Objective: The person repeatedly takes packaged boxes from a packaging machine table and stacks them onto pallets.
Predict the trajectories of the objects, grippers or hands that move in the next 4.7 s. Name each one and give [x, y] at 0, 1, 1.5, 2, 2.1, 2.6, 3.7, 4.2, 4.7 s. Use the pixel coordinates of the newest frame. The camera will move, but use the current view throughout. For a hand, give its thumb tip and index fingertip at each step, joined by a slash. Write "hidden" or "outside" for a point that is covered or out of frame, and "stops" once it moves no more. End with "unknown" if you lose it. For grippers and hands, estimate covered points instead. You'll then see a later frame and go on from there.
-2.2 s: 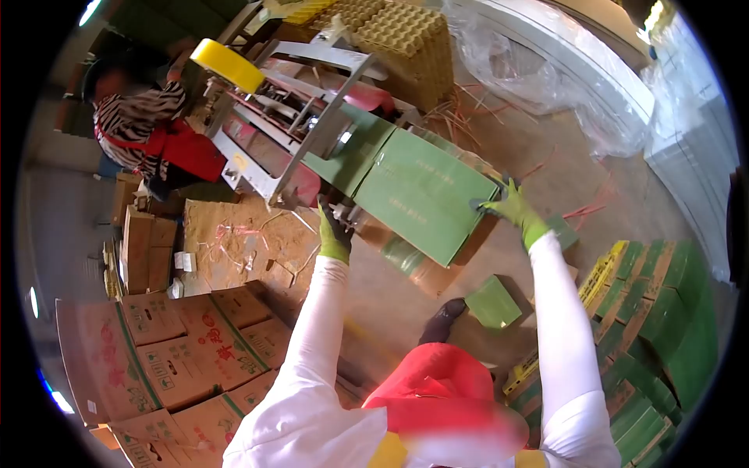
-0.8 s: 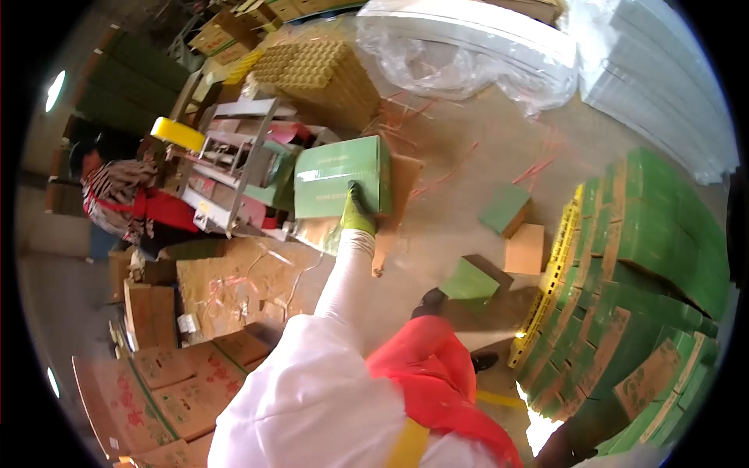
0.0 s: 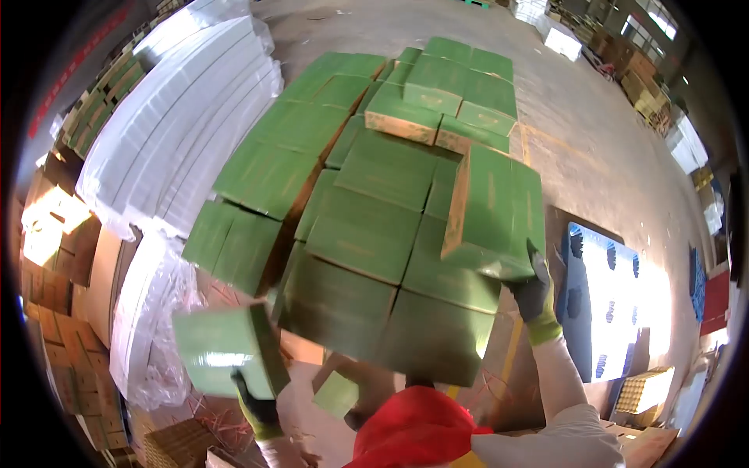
green carton with brown sides: [491, 211] [463, 153] hidden hidden hidden hidden [487, 144] stops
green carton with brown sides: [229, 351] [395, 150] hidden hidden hidden hidden [421, 122] stops
green carton with brown sides: hidden hidden outside outside outside outside [477, 224] [470, 198] hidden
green carton with brown sides: hidden hidden hidden hidden outside outside [400, 200] [383, 197] hidden
left hand: [235, 375]/[246, 357] [408, 142]/[386, 129] outside outside outside outside [371, 194]/[369, 191] [335, 194]/[325, 180] [306, 416]/[308, 418]
right hand: [540, 254]/[525, 239] [518, 183]/[524, 177] [254, 400]/[242, 412] [239, 431]/[230, 415] [245, 429]/[236, 415] outside/[239, 466] [510, 262]/[515, 254] [508, 255]/[515, 249] [342, 381]/[344, 367]

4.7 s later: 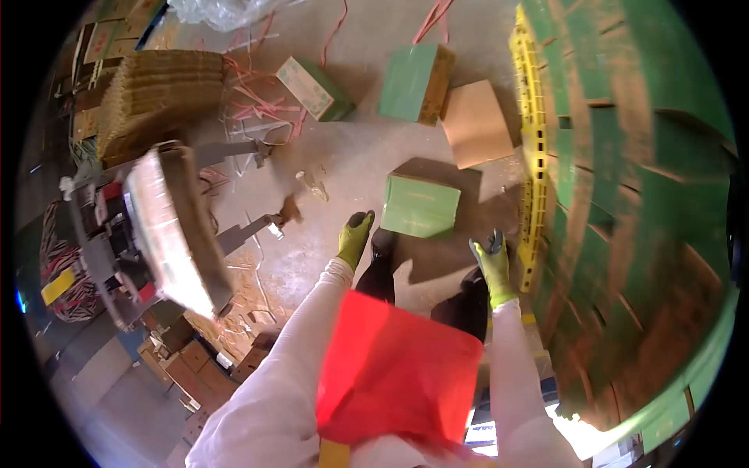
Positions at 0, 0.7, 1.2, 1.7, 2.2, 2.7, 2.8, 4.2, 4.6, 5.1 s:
green carton with brown sides: [314, 89] [314, 89] [314, 89] [314, 89] [314, 89] [314, 89] [314, 89] [322, 112] [314, 49] outside
green carton with brown sides: [420, 206] [423, 211] [469, 304] hidden [624, 466] [630, 466] stops
green carton with brown sides: [415, 83] [415, 83] [399, 173] hidden hidden [684, 400] stops
green carton with brown sides: [476, 123] [476, 123] [476, 123] [476, 123] [476, 123] [476, 123] [476, 123] [433, 112] [457, 72] hidden
left hand: [373, 213]/[369, 212] [391, 121]/[402, 137] [354, 208]/[379, 204] outside [644, 454]/[647, 422] [637, 438]/[640, 409] outside/[616, 436] [314, 109]/[303, 116] [285, 82]/[245, 29] unknown
right hand: [475, 243]/[493, 229] [453, 239]/[464, 225] [495, 388]/[509, 355] outside outside outside/[582, 455] [567, 459]/[570, 446] [447, 131]/[469, 103] [464, 113]/[501, 65] unknown

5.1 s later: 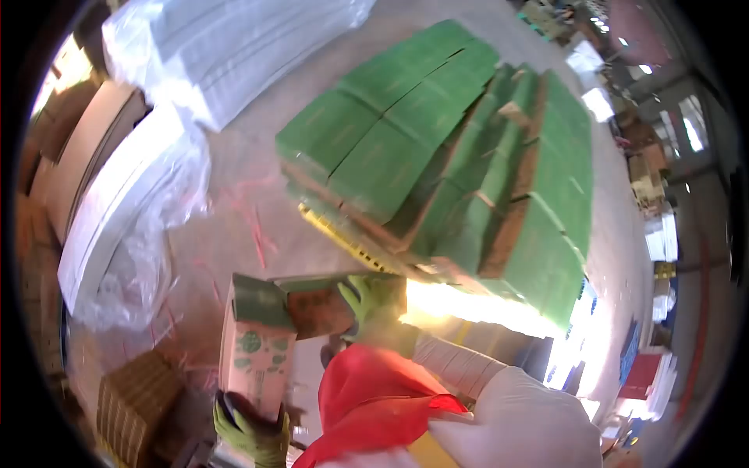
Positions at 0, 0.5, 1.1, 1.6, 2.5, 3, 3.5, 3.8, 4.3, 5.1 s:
green carton with brown sides: [258, 345] [291, 415] [205, 302] [231, 78] outside [462, 30] stops
green carton with brown sides: [328, 304] [398, 247] [380, 140] [378, 144] [476, 41] [501, 53] stops
left hand: [275, 408]/[225, 395] outside/[255, 464] [172, 355]/[183, 337] [189, 84]/[201, 79] outside [458, 16]/[460, 19] [454, 18]/[456, 21] [463, 10]/[468, 14] [409, 61]/[424, 74] [308, 430]/[300, 412]
right hand: [348, 327]/[347, 283] [410, 320]/[459, 234] [382, 183]/[389, 159] [349, 167]/[356, 166] [442, 37]/[463, 34] [491, 44]/[485, 49] [489, 46]/[482, 53] [480, 37]/[482, 49] [238, 92]/[226, 112] [151, 326]/[149, 318]

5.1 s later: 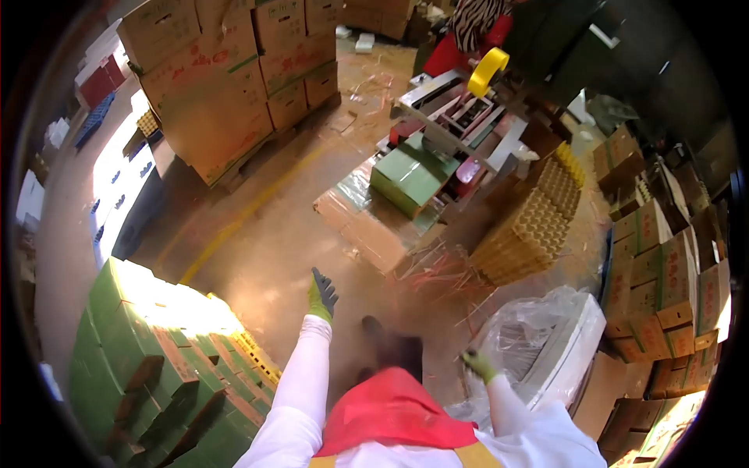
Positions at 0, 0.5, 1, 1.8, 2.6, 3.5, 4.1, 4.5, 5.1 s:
green carton with brown sides: [411, 177] [411, 177] [370, 216] [297, 308] outside hidden hidden hidden hidden
green carton with brown sides: hidden [437, 145] [419, 163] [383, 207] [283, 343] outside outside hidden hidden
green carton with brown sides: hidden hidden hidden hidden hidden hidden [378, 211] [378, 211] [363, 218]
left hand: [312, 270]/[323, 277] [322, 248]/[328, 262] [343, 242]/[342, 241] [288, 348]/[291, 337] outside unknown
right hand: [461, 356]/[465, 358] [457, 205]/[459, 206] [428, 173]/[434, 185] [395, 223]/[391, 225] [306, 357]/[306, 337] outside outside [397, 304]/[405, 297] [415, 188]/[440, 196]

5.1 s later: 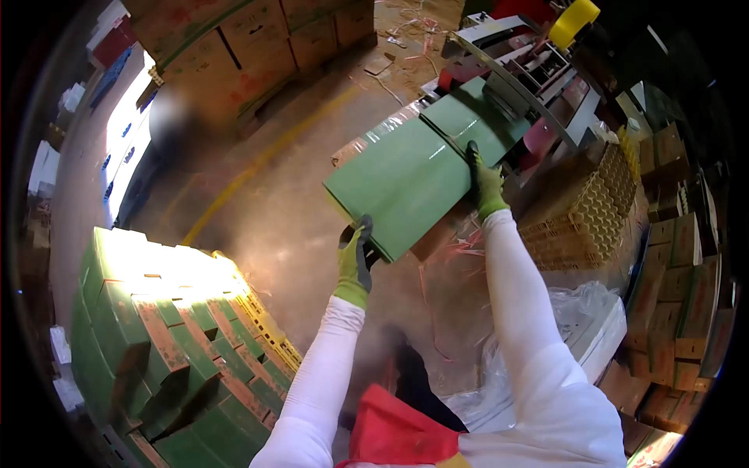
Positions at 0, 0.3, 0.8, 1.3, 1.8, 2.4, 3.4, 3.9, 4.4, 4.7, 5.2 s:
green carton with brown sides: [400, 187] [361, 241] [289, 346] [285, 386] [268, 428] [278, 407] [286, 426] [261, 467] outside outside outside
green carton with loose flap: [474, 122] [474, 122] [453, 129] [413, 182] [367, 177] [373, 166] [412, 118] [412, 118] hidden hidden hidden
green carton with brown sides: hidden hidden hidden [484, 126] [484, 126] [484, 126] [489, 239] [402, 317] [216, 421] [170, 454] [154, 440]
left hand: [367, 226]/[364, 218] [338, 282]/[333, 268] [277, 385]/[292, 369] [279, 421]/[287, 406] [274, 458]/[279, 444] [275, 442]/[281, 427] [280, 449]/[288, 435] outside outside outside outside
right hand: [471, 149]/[499, 164] [451, 189]/[466, 185] [448, 145]/[453, 161] [410, 214]/[412, 219] [399, 182]/[400, 184] [380, 178]/[377, 178] [537, 246]/[518, 240] [448, 337]/[431, 325] [179, 448]/[182, 446] outside/[156, 465] [152, 459]/[158, 451]

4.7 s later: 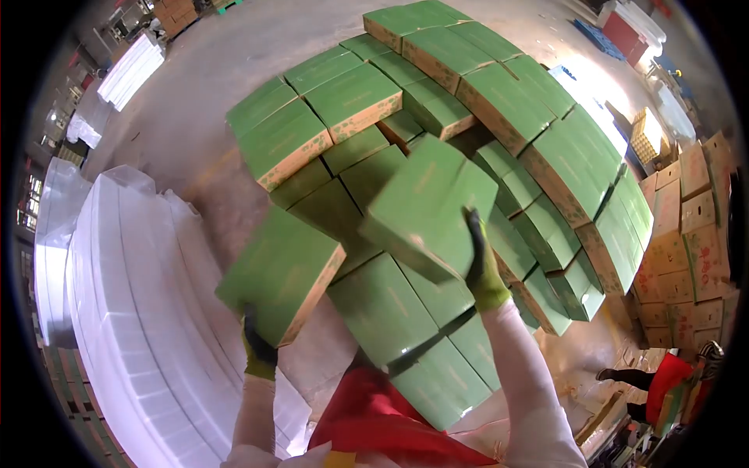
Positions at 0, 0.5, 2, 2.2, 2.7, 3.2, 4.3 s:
green carton with brown sides: [281, 275] [312, 191] hidden hidden hidden hidden hidden
green carton with brown sides: [429, 208] [393, 141] hidden hidden hidden hidden hidden
left hand: [248, 310]/[260, 294] [274, 217]/[278, 211] [490, 416]/[488, 407] [501, 434]/[508, 426] [542, 389]/[543, 383] [556, 405]/[553, 400] [594, 415]/[592, 412]
right hand: [478, 221]/[463, 212] [396, 145]/[401, 159] outside outside outside [600, 457]/[600, 459] [590, 453]/[593, 451]

